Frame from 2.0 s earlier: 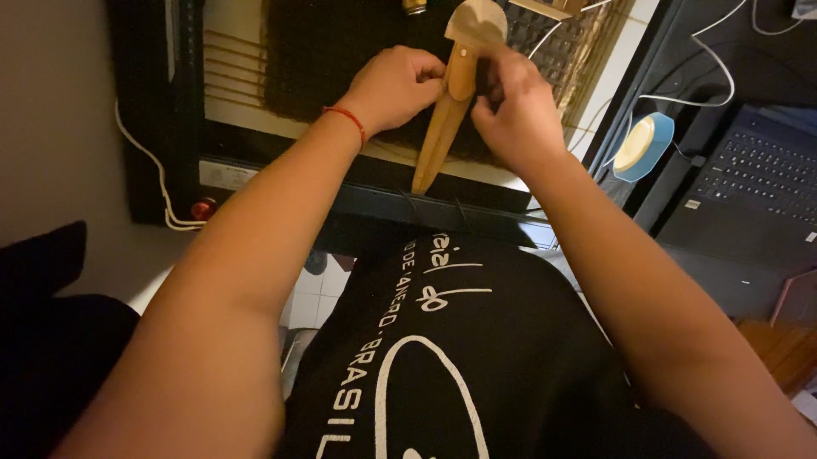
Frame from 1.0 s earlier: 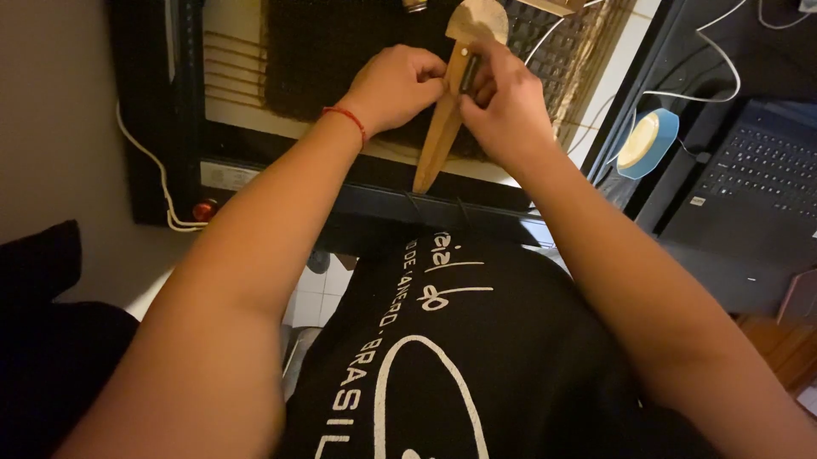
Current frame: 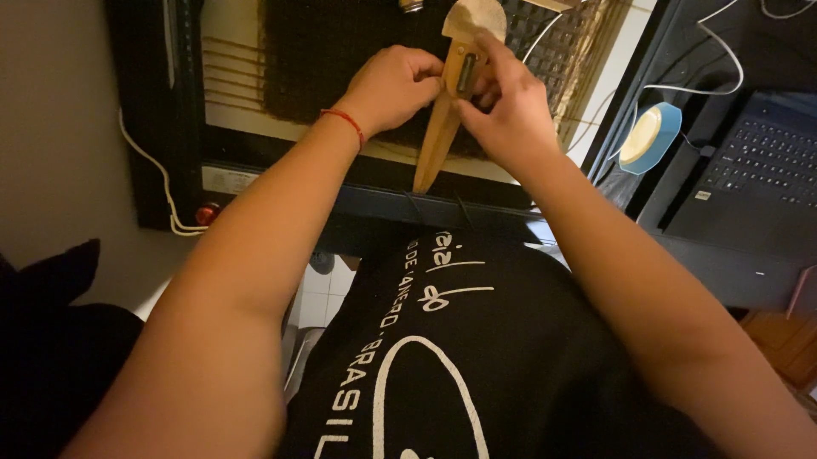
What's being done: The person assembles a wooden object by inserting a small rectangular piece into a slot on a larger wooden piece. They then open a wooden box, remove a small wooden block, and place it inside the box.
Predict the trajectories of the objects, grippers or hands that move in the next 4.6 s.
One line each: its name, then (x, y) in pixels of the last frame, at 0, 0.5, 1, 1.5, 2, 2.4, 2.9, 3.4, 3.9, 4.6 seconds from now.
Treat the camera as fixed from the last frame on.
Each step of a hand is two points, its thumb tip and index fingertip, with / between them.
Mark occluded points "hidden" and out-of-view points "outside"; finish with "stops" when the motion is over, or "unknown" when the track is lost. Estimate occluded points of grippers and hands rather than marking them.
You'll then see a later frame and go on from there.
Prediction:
round wooden disc: hidden hidden (532, 156) (532, 156) (532, 156) (532, 156) (532, 156) (532, 156) (532, 155) (481, 70)
white cable: (647, 87) (647, 87) (647, 87) (647, 87) (647, 87) (647, 87) (642, 91) (653, 91) (700, 54) (700, 54)
left hand: (437, 83)/(446, 93) (441, 82)/(442, 96) (438, 82)/(444, 96) (438, 82)/(441, 97) (436, 85)/(439, 98) (439, 83)/(442, 96) (438, 82)/(437, 99) (436, 83)/(427, 103) (439, 83)/(435, 101) (438, 83)/(443, 93)
right hand: (459, 105)/(478, 33) (477, 111)/(500, 46) (516, 88)/(533, 43) (541, 86)/(538, 61) (545, 102)/(544, 79) (546, 101)/(544, 79) (551, 166)/(549, 132) (582, 135)/(573, 131) (542, 180)/(539, 142) (472, 109)/(496, 48)

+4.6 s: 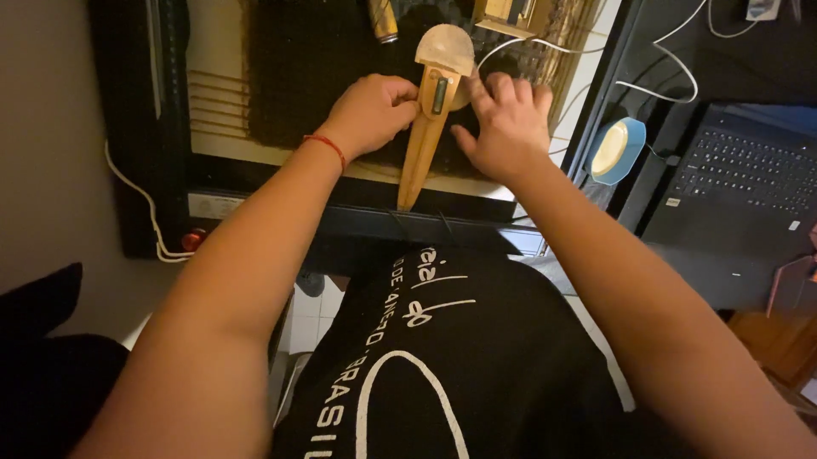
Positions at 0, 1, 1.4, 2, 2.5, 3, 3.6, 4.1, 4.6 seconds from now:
knife with turquoise handle: (382, 18) (382, 18) (382, 18) (382, 18) (382, 18) (382, 18) (382, 18) (382, 18) outside
round wooden disc: (458, 92) (458, 56) hidden hidden hidden hidden hidden (473, 37) (493, 21)
engraved wooden box with hinged lid: (509, 14) (509, 14) (509, 14) outside outside outside outside stops
right hand: (452, 128)/(472, 72) (501, 112)/(514, 82) (549, 21)/(561, 9) outside outside (548, 16)/outside (465, 99)/outside (462, 95)/outside outside

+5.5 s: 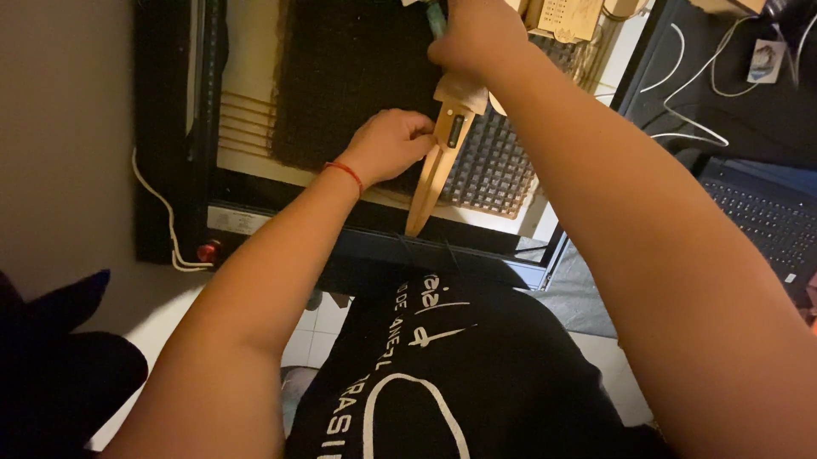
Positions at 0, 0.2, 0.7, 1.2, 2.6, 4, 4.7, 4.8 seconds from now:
tan knife sheath with rounded top: (443, 152) (443, 152) (442, 153) (443, 152) (459, 162) (466, 165) stops
knife with turquoise handle: (434, 13) (435, 15) (433, 21) (431, 26) (537, 91) stops
left hand: (437, 138)/(435, 148) (436, 138)/(435, 149) (436, 137)/(440, 144) (431, 140)/(438, 145) (459, 164)/(470, 104) (448, 146)/(483, 131) (458, 143)/(460, 140) (456, 140)/(460, 138)
right hand: (436, 52)/(448, 17) (440, 57)/(454, 32) (439, 46)/(456, 38) (432, 30)/(462, 40) (618, 407)/(616, 395) (576, 421)/(579, 402) stops

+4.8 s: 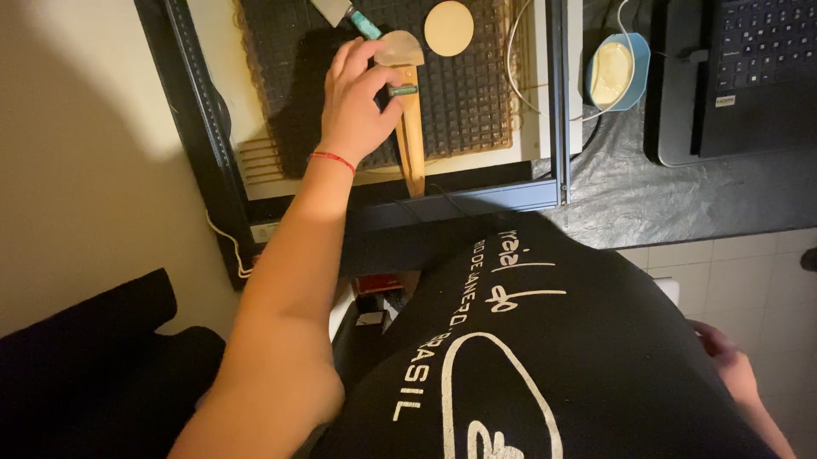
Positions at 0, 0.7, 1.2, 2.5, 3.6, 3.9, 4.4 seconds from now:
small dark green spirit level: (403, 91) (402, 91) (399, 92) (561, 228) hidden hidden hidden
left hand: (395, 97)/(396, 93) (400, 98)/(398, 90) (397, 99)/(396, 93) (561, 230)/(571, 222) (427, 109)/(357, 66) (424, 106)/(356, 67) (418, 102)/(359, 71)
right hand: (692, 350)/(692, 325) (689, 350)/(691, 324) (689, 346)/(691, 320) (579, 237)/(562, 216) (703, 327)/(701, 320) (694, 316)/(691, 307) (700, 318)/(697, 310)

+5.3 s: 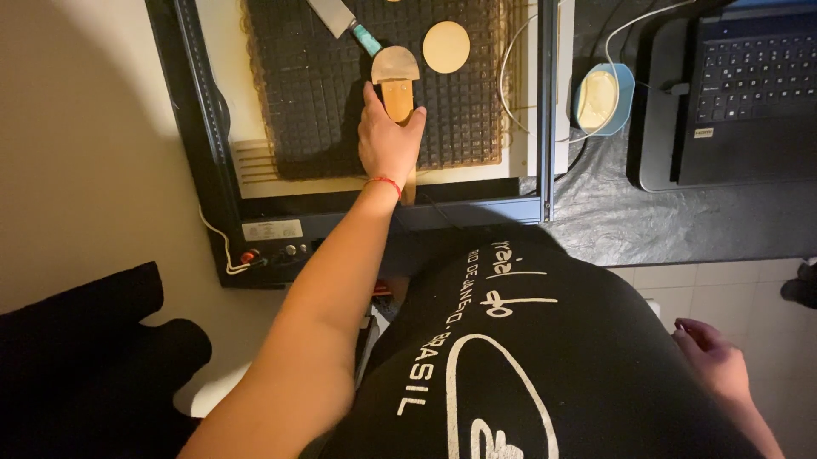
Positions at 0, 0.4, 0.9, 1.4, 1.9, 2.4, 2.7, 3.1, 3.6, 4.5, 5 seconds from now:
small dark green spirit level: hidden hidden (653, 262) (594, 239) (699, 306) hidden hidden hidden hidden hidden hidden
tan knife sheath with rounded top: (400, 120) (398, 122) outside stops
engraved wooden box with hinged lid: hidden hidden outside outside outside outside (617, 71) outside outside outside outside
left hand: (419, 106)/(365, 84) (420, 108)/(360, 83) (464, 137)/(455, 114) (578, 243)/(582, 232) outside outside (586, 138)/(567, 32) outside outside outside outside
right hand: (680, 334)/(678, 325) (674, 329)/(673, 321) (647, 274)/(648, 258) (592, 252)/(598, 232) (720, 325)/(712, 303) (739, 358)/(720, 342) (738, 289)/(709, 269) outside outside outside outside

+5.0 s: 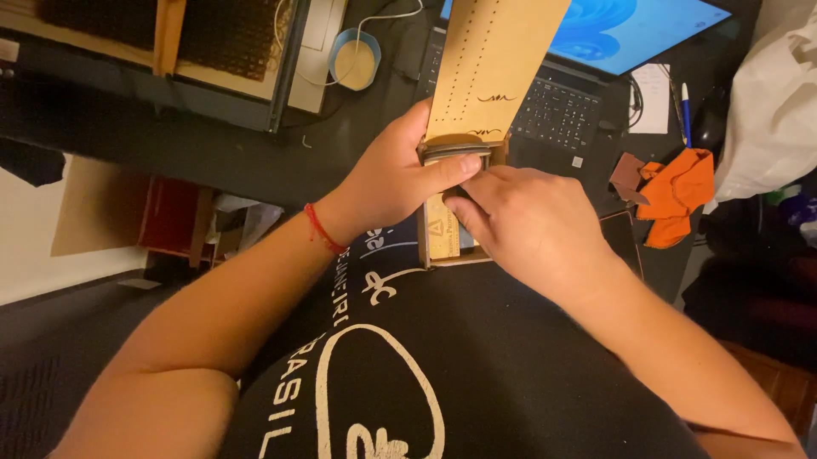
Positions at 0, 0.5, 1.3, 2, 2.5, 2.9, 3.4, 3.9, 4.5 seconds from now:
engraved wooden box with hinged lid: (460, 208) (450, 208) (449, 205) (455, 202) (451, 195) (452, 197) (444, 204) (429, 209) (427, 214)
round wooden disc: (456, 150) (460, 150) (464, 149) (466, 147) (464, 154) (455, 190) (436, 196) (440, 211) (446, 231)
small flat rectangular wooden piece: (442, 229) (435, 225) (434, 216) (442, 219) (462, 234) (501, 262) (477, 258) (465, 261) (562, 229)
thin black strip: (465, 235) hidden hidden hidden hidden hidden hidden (437, 191) (493, 145)
left hand: (474, 162)/(473, 121) (459, 149)/(472, 108) (451, 132)/(475, 113) (450, 117)/(454, 141) (454, 137)/(466, 106) (442, 147)/(465, 106) (435, 122)/(457, 124) (416, 115)/(420, 155) (393, 123)/(439, 132)
right hand: (457, 202)/(472, 194) (435, 220)/(453, 186) (440, 228)/(443, 187) (429, 245)/(450, 203) (471, 199)/(456, 182) (481, 216)/(461, 217) (446, 207)/(441, 170) (441, 207)/(438, 177) (519, 147)/(528, 148)

